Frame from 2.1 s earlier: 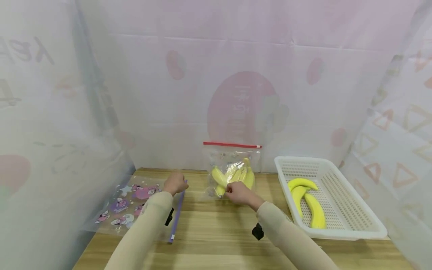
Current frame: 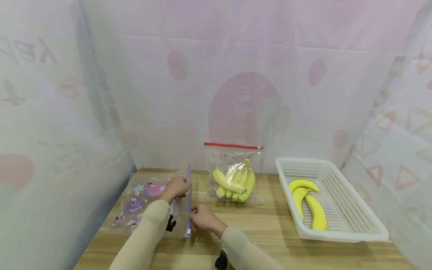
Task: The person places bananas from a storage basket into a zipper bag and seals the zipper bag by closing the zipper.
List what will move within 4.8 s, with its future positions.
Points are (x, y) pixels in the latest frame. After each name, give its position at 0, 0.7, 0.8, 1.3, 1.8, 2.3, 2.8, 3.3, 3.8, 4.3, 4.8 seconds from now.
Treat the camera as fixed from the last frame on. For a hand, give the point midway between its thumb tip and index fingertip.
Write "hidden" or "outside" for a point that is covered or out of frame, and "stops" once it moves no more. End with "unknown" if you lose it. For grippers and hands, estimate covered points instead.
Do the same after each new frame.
clear cartoon-print zipper bag with purple zipper: (150, 204) (166, 204) (166, 205) (181, 208) (189, 209) (194, 210) (194, 208) (199, 206) (206, 201) (208, 206) (208, 204)
left hand: (182, 185) (196, 182) (195, 183) (200, 182) (210, 183) (215, 183) (214, 181) (212, 180) (206, 174) (208, 178) (200, 176)
right hand: (184, 213) (199, 209) (201, 209) (203, 208) (210, 206) (214, 202) (217, 202) (223, 198) (229, 198) (233, 197) (235, 199)

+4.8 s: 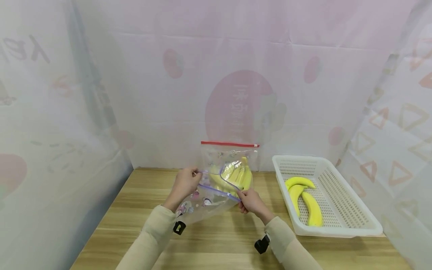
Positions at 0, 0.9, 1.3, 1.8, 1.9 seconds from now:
left hand: (197, 174) (205, 178) stops
right hand: (232, 198) (230, 198) (230, 195) (231, 189) (234, 186)

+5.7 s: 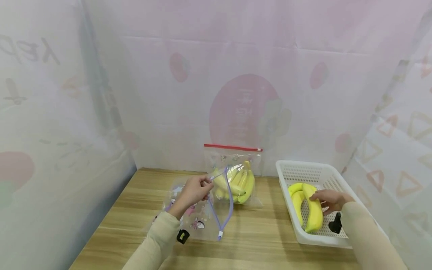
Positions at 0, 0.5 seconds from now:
large yellow banana: (315, 208) (314, 197)
right hand: (304, 198) (302, 185)

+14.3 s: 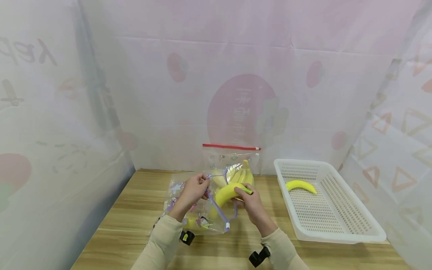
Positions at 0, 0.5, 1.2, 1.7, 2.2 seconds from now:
large yellow banana with green stem: (223, 196) (219, 198) (213, 200) (207, 204) (204, 208)
right hand: (229, 187) (224, 192) (218, 200) (212, 206) (212, 204)

